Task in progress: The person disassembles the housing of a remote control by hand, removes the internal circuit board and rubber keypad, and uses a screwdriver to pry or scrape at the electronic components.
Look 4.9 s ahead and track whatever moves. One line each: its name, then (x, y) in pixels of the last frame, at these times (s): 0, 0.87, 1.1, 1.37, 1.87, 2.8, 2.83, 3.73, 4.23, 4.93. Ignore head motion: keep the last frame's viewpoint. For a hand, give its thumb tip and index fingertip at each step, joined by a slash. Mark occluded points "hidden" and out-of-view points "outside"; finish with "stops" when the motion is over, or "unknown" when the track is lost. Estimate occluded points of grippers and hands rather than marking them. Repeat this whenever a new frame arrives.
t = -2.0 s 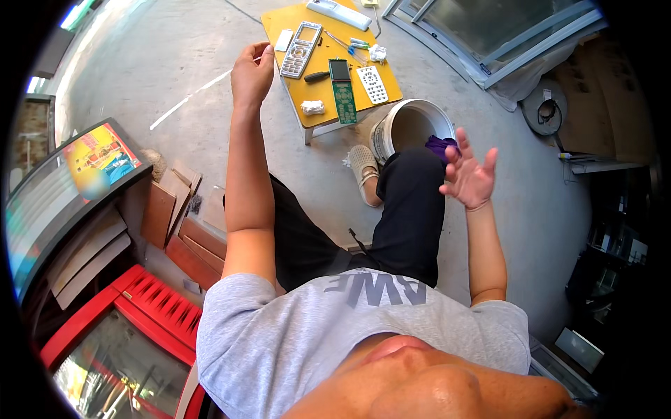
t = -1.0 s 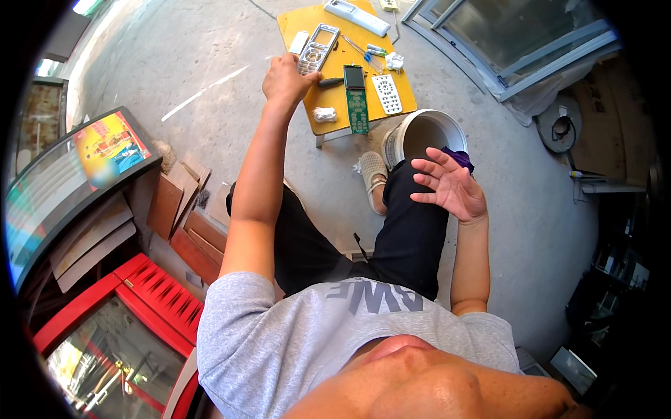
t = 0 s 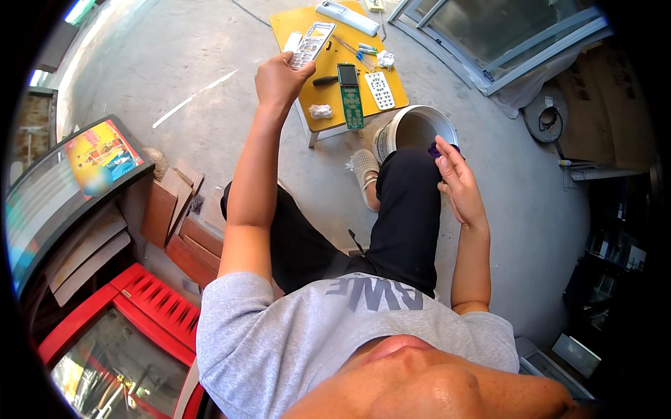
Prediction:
white remote front housing: (310, 46) (385, 55) (394, 62) (379, 77) (367, 91) (374, 136) (371, 132) (365, 96) (373, 112) (287, 59)
white rubber keypad: (380, 90) (380, 90) (380, 90) (380, 90) (380, 90) (380, 90) (380, 90) (380, 90) (385, 85) (440, 80)
left hand: (312, 62)/(294, 59) (317, 65)/(289, 41) (259, 61)/(237, 37) (330, 63)/(354, 72) (332, 64)/(378, 86) (315, 134)/(402, 124) (315, 131)/(401, 121) (282, 85)/(386, 59) (300, 115)/(396, 84) (229, 67)/(280, 28)
right hand: (446, 154)/(438, 139) (430, 38)/(410, 34) (442, 41)/(418, 35) (424, 43)/(397, 41) (414, 44)/(392, 46) (416, 57)/(421, 47) (413, 61)/(418, 51) (373, 96)/(391, 74) (382, 94)/(393, 79) (452, 83)/(397, 52)

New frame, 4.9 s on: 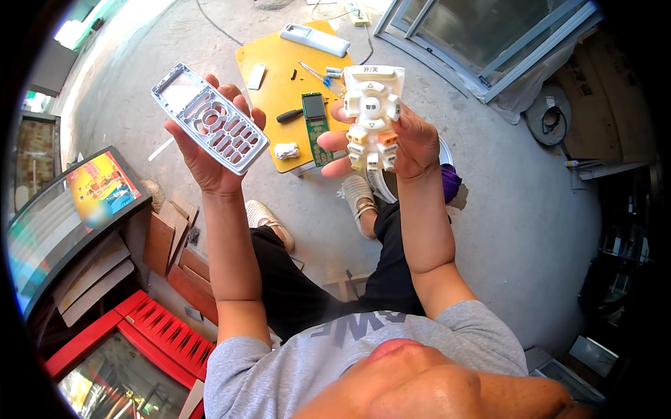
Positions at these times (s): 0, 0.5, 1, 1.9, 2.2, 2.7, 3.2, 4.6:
white remote front housing: (210, 118) (228, 126) (280, 114) (298, 106) (304, 108) (309, 108) (312, 107) (318, 108)
white rubber keypad: (372, 117) (329, 193) (272, 142) (279, 143) (282, 143) (283, 142) (287, 140) (302, 139)
left hand: (162, 135)/(212, 78) (174, 140)/(233, 79) (256, 121)/(293, 80) (286, 109)/(310, 80) (289, 108)/(311, 80) (293, 105)/(315, 85) (295, 105)/(317, 84) (285, 93)/(332, 90)
right hand: (403, 112)/(334, 82) (388, 186)/(306, 145) (323, 129)/(336, 101) (329, 128)/(336, 107) (335, 125)/(334, 104) (339, 121)/(334, 103) (344, 123)/(338, 107) (342, 104)/(334, 93)

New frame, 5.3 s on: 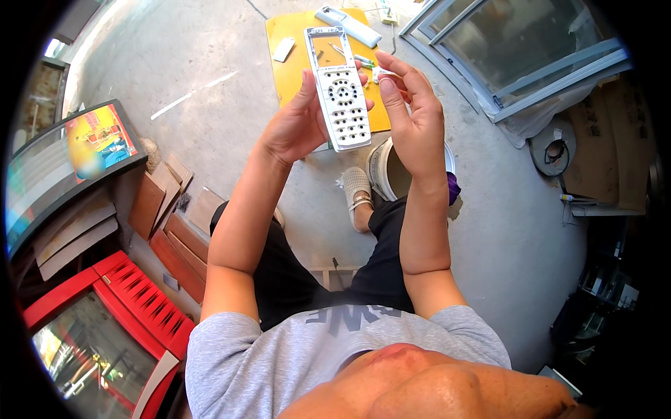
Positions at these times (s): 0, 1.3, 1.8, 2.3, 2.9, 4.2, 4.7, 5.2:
white remote front housing: (338, 88) (331, 86) (327, 69) (347, 83) (340, 105) (344, 87) (328, 77) (319, 72)
white rubber keypad: (344, 106) (347, 100) (344, 74) (367, 84) (356, 101) (349, 110) (337, 98) (330, 90)
left hand: (299, 67)/(354, 67) (302, 70)/(339, 64) (327, 77)/(330, 52) (356, 101)/(349, 56) (334, 106)/(334, 90) (320, 85)/(331, 80) (308, 78)/(318, 69) (297, 75)/(307, 66)
right hand: (380, 83)/(376, 62) (372, 84)/(368, 71) (352, 101)/(351, 79) (384, 103)/(391, 94) (371, 109)/(377, 99) (365, 103)/(357, 91) (360, 108)/(351, 101) (358, 111)/(349, 98)

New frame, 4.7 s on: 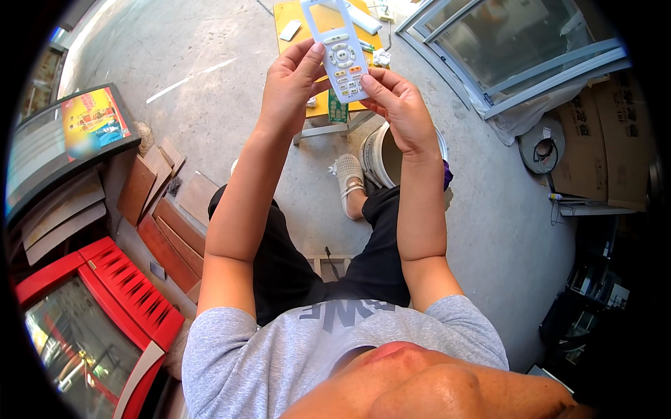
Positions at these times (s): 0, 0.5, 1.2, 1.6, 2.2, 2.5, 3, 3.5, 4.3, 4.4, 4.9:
white remote front housing: (337, 48) (329, 43) (324, 34) (324, 33) (324, 29) (319, 29) (320, 30) (283, 48) (296, 37) (289, 38) (295, 49)
white rubber keypad: (344, 67) (337, 59) (336, 49) (337, 49) (338, 45) (334, 45) (336, 49) (317, 58) (308, 53) (293, 51) (283, 63)
left hand: (319, 46)/(326, 42) (309, 43)/(317, 39) (302, 35)/(312, 28) (303, 36)/(312, 29) (299, 32)/(313, 23) (295, 32)/(310, 20) (297, 34)/(315, 20) (277, 49)/(295, 9) (252, 39)/(307, 16) (242, 37)/(309, 15) (261, 39)/(330, 36)
right hand: (366, 76)/(356, 73) (364, 78)/(354, 70) (353, 83)/(353, 64) (352, 83)/(352, 56) (357, 77)/(361, 55) (360, 75)/(360, 57) (376, 70)/(356, 59) (349, 97)/(361, 57) (318, 104)/(368, 46) (312, 111)/(365, 49) (315, 102)/(346, 60)

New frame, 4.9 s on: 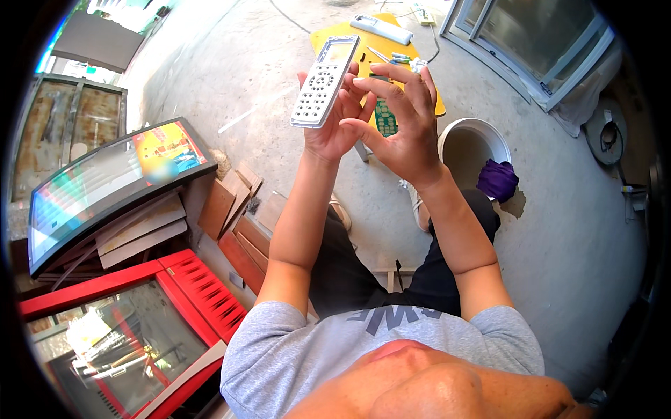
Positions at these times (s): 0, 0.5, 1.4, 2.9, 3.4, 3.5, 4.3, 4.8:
white remote front housing: (325, 80) (346, 91) (319, 93) (272, 85) (289, 82) (290, 80) (273, 90) (321, 83)
white rubber keypad: (318, 94) (343, 110) (326, 111) (287, 93) (305, 90) (308, 87) (291, 98) (344, 88)
green circuit board with LCD: (384, 111) (384, 111) (384, 111) (387, 108) (387, 107) (389, 107) (340, 112) (317, 62)
left hand: (294, 76)/(350, 62) (306, 77)/(363, 69) (278, 92)/(337, 73) (231, 108)/(277, 62) (250, 97)/(294, 59) (252, 95)/(295, 58) (241, 106)/(280, 64) (311, 97)/(323, 59)
right hand: (346, 126)/(363, 83) (357, 126)/(370, 81) (414, 73)/(412, 52) (408, 126)/(396, 137) (407, 126)/(387, 130) (408, 127)/(388, 131) (394, 185)/(346, 167) (378, 97)/(379, 66)

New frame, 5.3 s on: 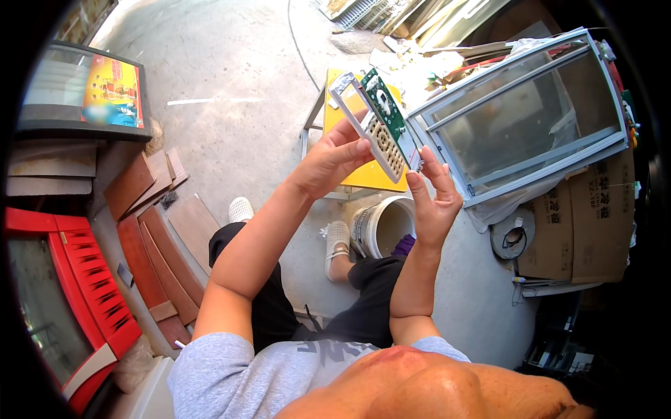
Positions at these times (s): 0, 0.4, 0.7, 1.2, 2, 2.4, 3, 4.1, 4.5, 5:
white remote front housing: (366, 127) (364, 129) (361, 128) (359, 127) (356, 123) (353, 125) (375, 173) (369, 161) (366, 163) (365, 165)
green circuit board with LCD: (391, 117) (380, 120) (377, 120) (370, 121) (361, 120) (357, 122) (374, 173) (362, 163) (358, 165) (357, 168)
left hand: (366, 142)/(375, 110) (364, 142)/(375, 112) (364, 140)/(374, 112) (355, 127)/(372, 109) (341, 112)/(367, 104) (335, 110)/(366, 108) (364, 155)/(390, 169) (357, 144)/(376, 167) (351, 143)/(371, 168) (356, 149)/(369, 168)

